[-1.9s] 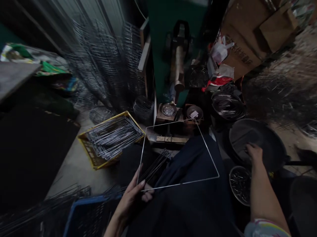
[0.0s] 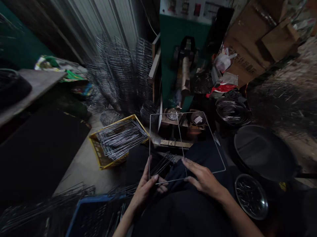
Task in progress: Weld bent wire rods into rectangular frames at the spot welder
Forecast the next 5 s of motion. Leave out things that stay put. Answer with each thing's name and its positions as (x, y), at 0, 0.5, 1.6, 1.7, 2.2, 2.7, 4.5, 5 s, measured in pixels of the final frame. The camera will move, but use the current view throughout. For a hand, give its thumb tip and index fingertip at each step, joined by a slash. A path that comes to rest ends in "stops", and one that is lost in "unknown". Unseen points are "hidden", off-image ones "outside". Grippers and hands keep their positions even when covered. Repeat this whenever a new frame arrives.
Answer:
rectangular wire frame: (183, 145) (186, 145) (185, 142) (184, 141) (179, 99) (176, 91) (188, 126) (187, 132)
straight wire rod: (182, 145) (186, 145) (186, 142) (185, 141) (179, 98) (176, 91) hidden hidden
left hand: (159, 174)/(149, 159) (160, 174)/(151, 159) (159, 170)/(151, 155) (159, 171)/(150, 155) (160, 118)/(153, 107) (158, 108)/(151, 100) (180, 132)/(175, 135) (176, 136)/(172, 138)
right hand: (188, 178)/(182, 160) (193, 181)/(186, 163) (194, 175)/(185, 158) (193, 175)/(185, 158) (185, 120)/(185, 110) (184, 108)/(185, 101) (249, 184)/(249, 184) (254, 184)/(252, 179)

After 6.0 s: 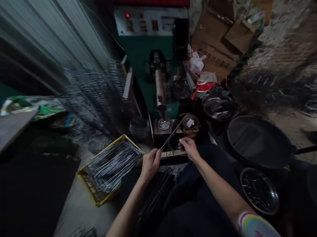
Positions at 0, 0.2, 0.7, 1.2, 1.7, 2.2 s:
rectangular wire frame: (171, 137) (166, 134) (161, 128) (161, 124) (161, 125) (164, 123)
small metal pin: (179, 140) (168, 135) (164, 130) (165, 125) (164, 124) hidden
left hand: (160, 150)/(159, 159) (156, 149)/(156, 157) (152, 146)/(152, 154) (153, 141)/(154, 150) (153, 140)/(155, 147) (155, 136)/(155, 143)
right hand: (181, 139)/(182, 142) (168, 135)/(169, 138) (164, 130)/(165, 132) (165, 126)/(167, 128) (165, 124)/(166, 126) (168, 122)/(170, 125)

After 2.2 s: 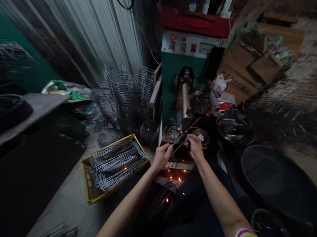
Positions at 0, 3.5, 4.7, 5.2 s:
rectangular wire frame: hidden (196, 192) (178, 186) (185, 181)
straight wire rod: hidden hidden (212, 180) (204, 177)
left hand: (172, 146)/(170, 154) (163, 210)/(158, 193) (148, 230)/(140, 204) (154, 221)/(147, 198)
right hand: (187, 135)/(187, 138) (261, 177)/(264, 177) (221, 221)/(211, 185) (214, 224)/(204, 188)

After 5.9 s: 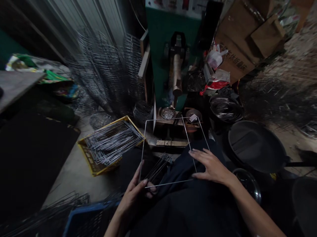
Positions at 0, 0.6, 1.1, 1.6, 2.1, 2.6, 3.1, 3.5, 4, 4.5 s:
rectangular wire frame: (176, 149) (179, 149) (179, 148) (179, 147) (180, 145) (179, 143) (181, 141) (177, 126) (170, 95) (169, 92)
straight wire rod: (190, 145) (173, 148) (181, 145) (180, 146) (181, 143) (181, 142) (181, 140) (177, 126) (169, 95) (168, 90)
left hand: (148, 178)/(142, 164) (154, 175)/(147, 162) (151, 178)/(144, 163) (150, 181)/(143, 164) (152, 177)/(143, 160) (152, 177)/(143, 160) (153, 175)/(145, 159) (155, 154)/(146, 139) (150, 113)/(143, 104) (150, 109)/(143, 101)
right hand: (194, 177)/(189, 153) (183, 184)/(175, 158) (185, 178)/(181, 154) (185, 185)/(179, 159) (186, 180)/(179, 156) (186, 180)/(180, 156) (186, 177)/(180, 153) (179, 155)/(177, 137) (178, 113)/(181, 110) (177, 110)/(182, 109)

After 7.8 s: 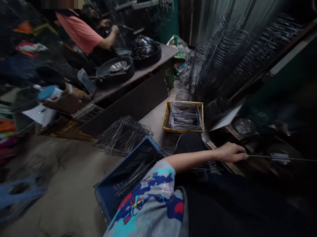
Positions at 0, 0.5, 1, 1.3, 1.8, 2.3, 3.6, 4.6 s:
rectangular wire frame: (280, 158) (275, 155) (286, 151) (288, 149) (294, 142) (297, 136) (303, 134) (280, 145)
small metal pin: hidden hidden hidden (285, 153) (291, 148) (290, 141) (299, 137) hidden
left hand: (250, 158)/(246, 159) (250, 156)/(245, 158) (259, 154)/(252, 159) (262, 153)/(256, 158) (263, 148)/(257, 152) (264, 143)/(257, 148) (270, 138)/(262, 144) (258, 141)/(250, 144)

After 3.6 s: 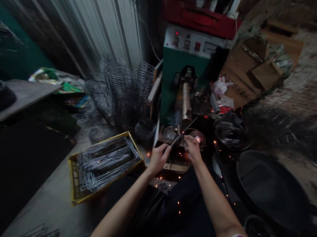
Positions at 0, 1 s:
rectangular wire frame: (182, 134) (178, 148)
left hand: (171, 148)/(171, 153) (167, 154)/(165, 159)
right hand: (184, 135)/(184, 139) (181, 187)/(183, 191)

